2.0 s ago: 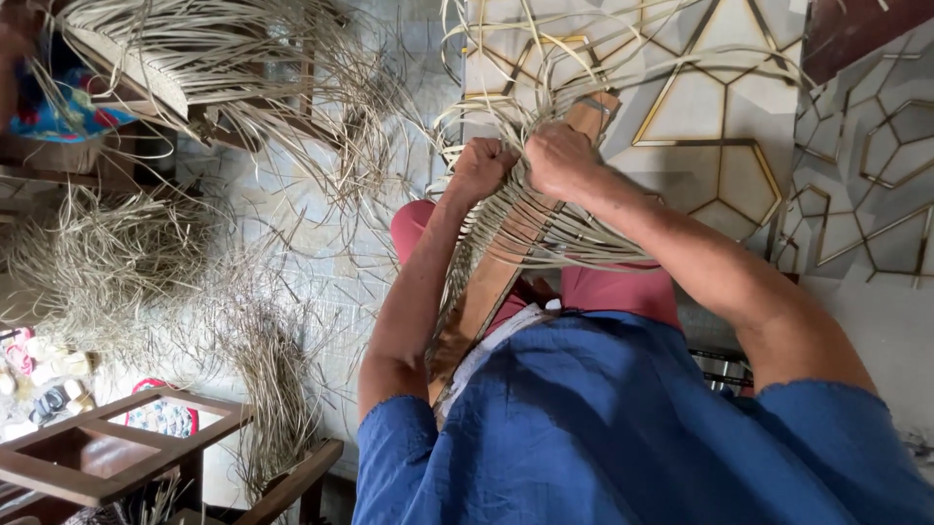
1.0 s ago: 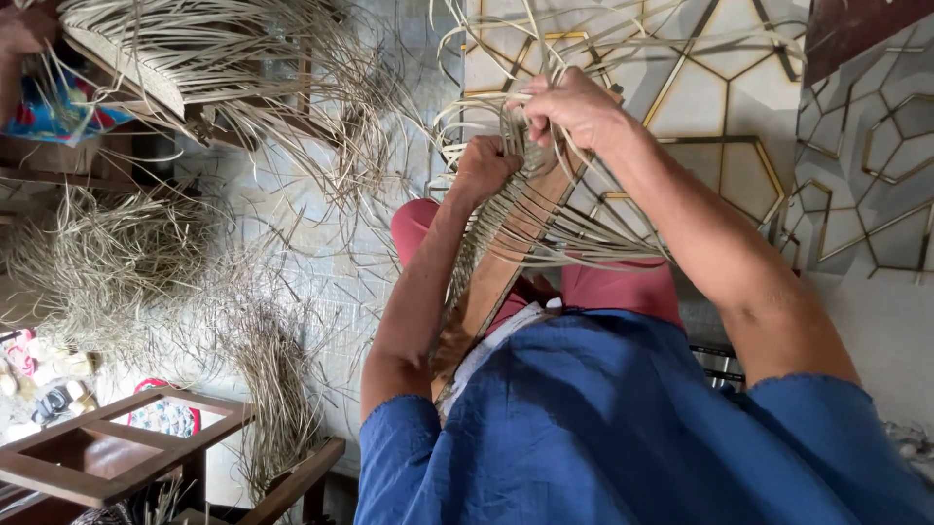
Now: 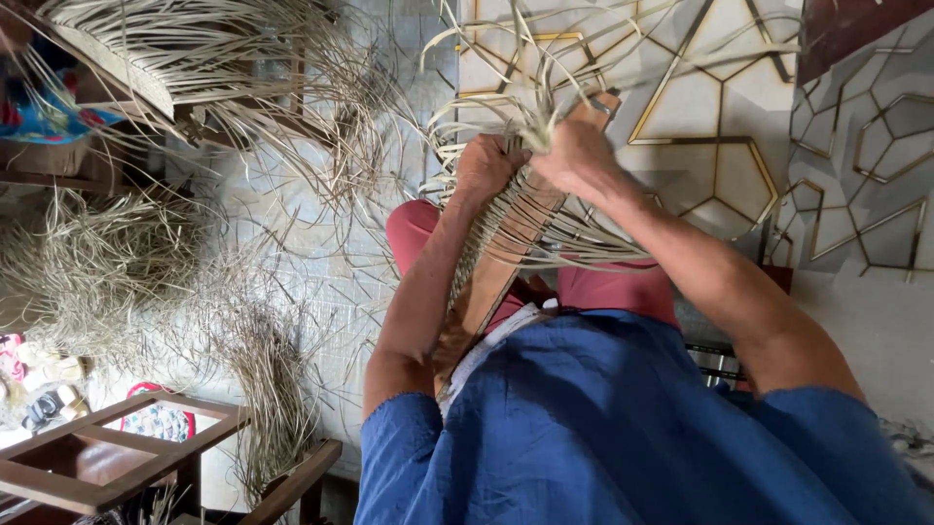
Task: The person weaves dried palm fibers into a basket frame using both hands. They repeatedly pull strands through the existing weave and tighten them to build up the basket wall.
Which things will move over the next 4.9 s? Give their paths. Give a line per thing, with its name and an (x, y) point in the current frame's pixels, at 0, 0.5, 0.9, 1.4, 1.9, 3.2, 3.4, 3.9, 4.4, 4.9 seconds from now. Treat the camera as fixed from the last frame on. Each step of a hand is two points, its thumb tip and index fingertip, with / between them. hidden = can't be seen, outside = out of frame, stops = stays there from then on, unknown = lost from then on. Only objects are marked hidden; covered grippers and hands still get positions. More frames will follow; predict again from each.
left hand: (527, 153)/(514, 168) (536, 152)/(521, 165) (536, 156)/(522, 149) (460, 53)/(459, 61) (532, 157)/(514, 155) (538, 140)/(539, 142) (433, 171)/(430, 143) (331, 157)/(283, 160) (506, 159)/(503, 166) (507, 162)/(507, 160)
right hand: (531, 161)/(554, 155) (749, 59)/outside (552, 202)/(554, 164) (566, 207)/(576, 218) (547, 181)/(546, 179) (541, 154)/(536, 144) (537, 157)/(534, 149) (542, 144)/(527, 131) (511, 121)/(516, 117) (503, 138)/(506, 130)

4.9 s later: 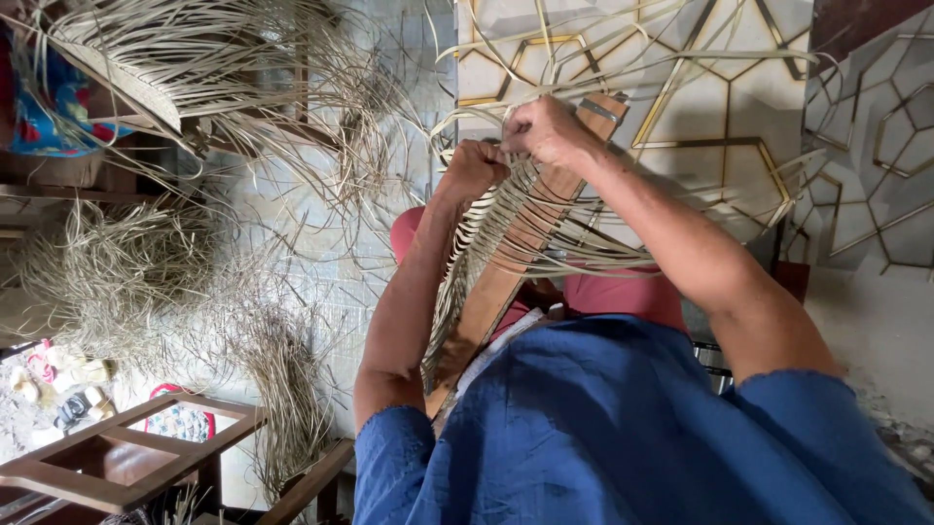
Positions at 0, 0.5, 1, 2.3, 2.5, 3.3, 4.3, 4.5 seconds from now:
left hand: (507, 169)/(507, 168) (509, 173)/(502, 170) (507, 165)/(500, 172) (500, 164)/(485, 174) (502, 167)/(486, 174) (509, 163)/(501, 175) (510, 164)/(493, 169) (505, 154)/(501, 166)
right hand: (502, 147)/(505, 138) (510, 177)/(522, 180) (506, 167)/(519, 175) (501, 143)/(506, 140) (507, 113)/(511, 118) (530, 174)/(542, 178) (520, 140)/(523, 139) (527, 164)/(540, 159)

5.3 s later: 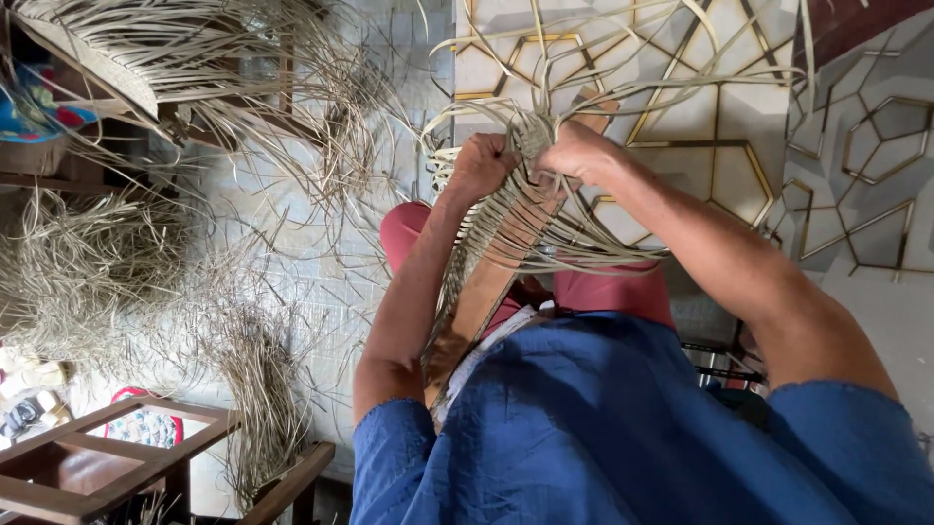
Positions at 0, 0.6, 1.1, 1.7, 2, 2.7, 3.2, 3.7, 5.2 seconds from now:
woven palm fiber panel: (489, 210) (489, 208) (487, 209) (490, 210) (492, 211) (503, 208) (506, 194) (501, 200) (494, 209)
left hand: (517, 157)/(503, 166) (516, 154)/(505, 160) (517, 158)/(510, 164) (516, 147)/(505, 163) (529, 148)/(510, 164) (535, 149)/(517, 144) (461, 50)/(464, 55) (531, 144)/(501, 129) (524, 150)/(500, 137)
right hand: (526, 167)/(538, 162) (546, 153)/(544, 149) (528, 133)/(532, 130) (530, 144)/(536, 143) (612, 112)/(623, 105) (558, 202)/(565, 154) (580, 220)/(587, 225) (559, 156)/(557, 152) (531, 146)/(528, 141)

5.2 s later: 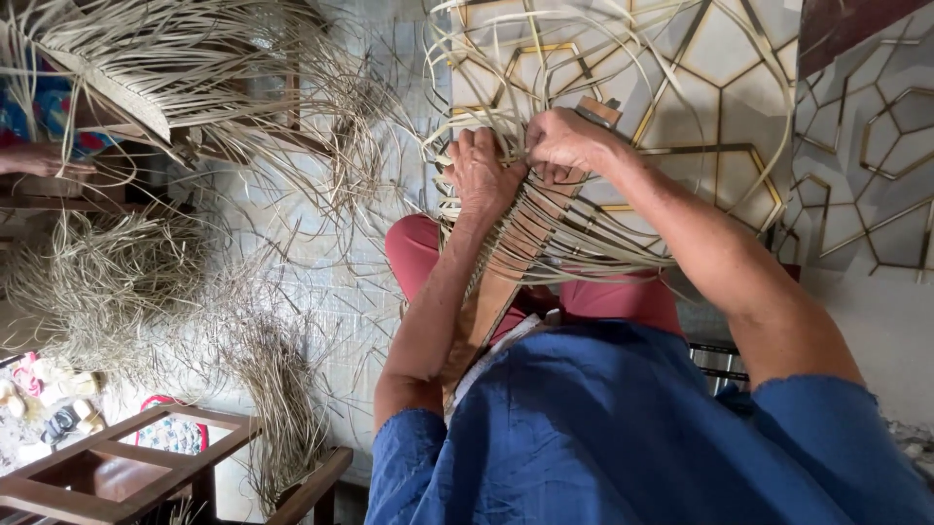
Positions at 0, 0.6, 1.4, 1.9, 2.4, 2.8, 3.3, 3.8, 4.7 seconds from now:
left hand: (523, 164)/(499, 151) (522, 147)/(524, 151) (335, 174)/(294, 174) (502, 157)/(501, 141) (496, 169)/(497, 178) (484, 166)/(493, 175) (486, 167)/(502, 174) (504, 162)/(493, 178) (499, 168)/(490, 174)
right hand: (530, 160)/(528, 154) (534, 156)/(530, 148) (502, 134)/(505, 130) (491, 133)/(496, 128) (496, 127)/(497, 119) (515, 136)/(511, 144) (511, 139)/(515, 144) (514, 187)/(529, 185) (511, 133)/(510, 142)

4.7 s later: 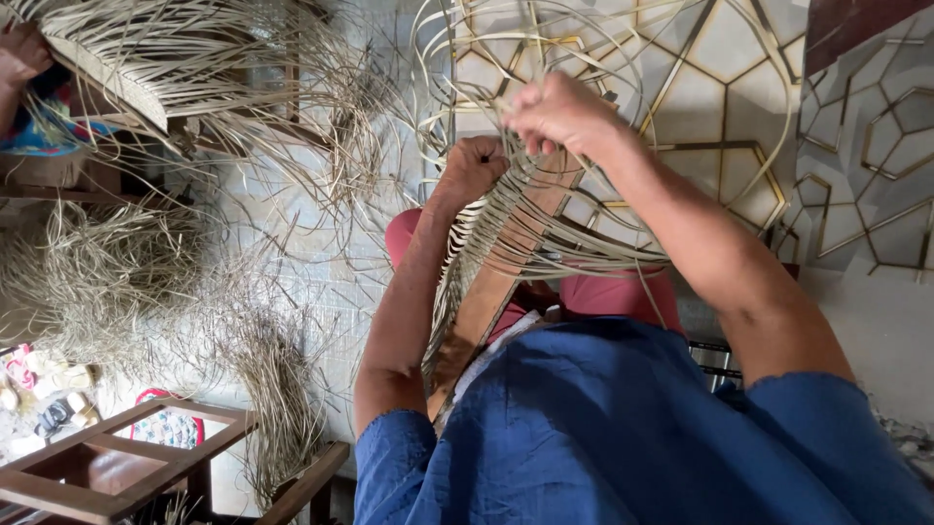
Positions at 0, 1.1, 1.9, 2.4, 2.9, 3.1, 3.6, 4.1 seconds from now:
left hand: (502, 165)/(493, 171) (512, 160)/(503, 172) (512, 161)/(498, 168) (512, 158)/(496, 166) (519, 155)/(515, 168) (517, 155)/(506, 171) (524, 158)/(504, 168) (525, 156)/(513, 165)
right hand: (515, 130)/(514, 139) (530, 173)/(541, 179) (521, 124)/(513, 120) (520, 131)/(529, 135) (501, 157)/(529, 149) (528, 166)/(545, 157) (531, 163)/(552, 160) (539, 132)/(538, 136)

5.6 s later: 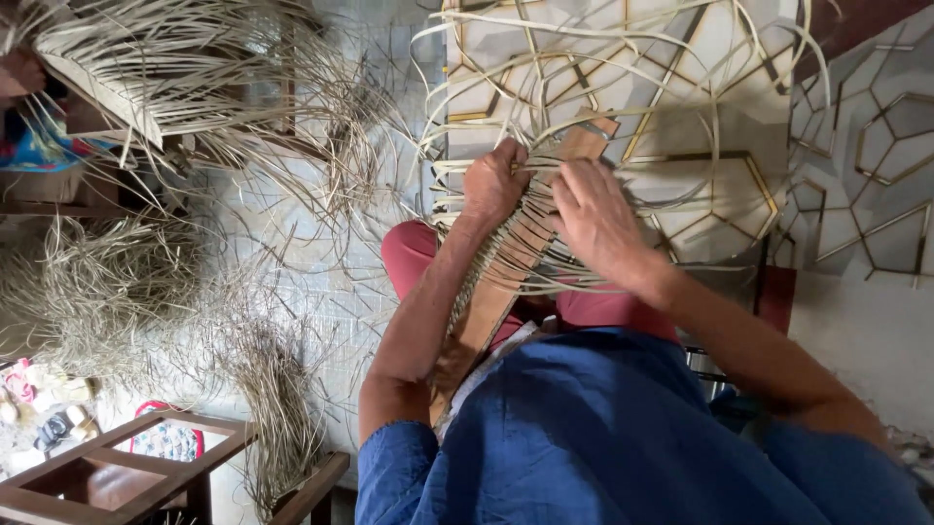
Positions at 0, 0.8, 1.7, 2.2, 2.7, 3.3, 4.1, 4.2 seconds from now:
woven palm fiber panel: (495, 230) (500, 214) (493, 230) (500, 260) (494, 249) (501, 236) stops
long wooden slat frame: (511, 265) (511, 265) (512, 261) (515, 288) (517, 272) (517, 262) stops
left hand: (532, 172)/(519, 162) (457, 60)/(459, 66) (527, 168)/(497, 186) (523, 217)/(489, 234) (524, 199)/(497, 206) (530, 184)/(510, 189) (514, 165)/(510, 175) (513, 157)/(504, 165)
right hand: (552, 220)/(553, 179) (600, 237)/(590, 237) (566, 115)/(583, 102) (565, 182)/(577, 161) (561, 165)/(572, 145) (570, 146)/(577, 131) (543, 186)/(542, 177) (542, 187)/(539, 179)

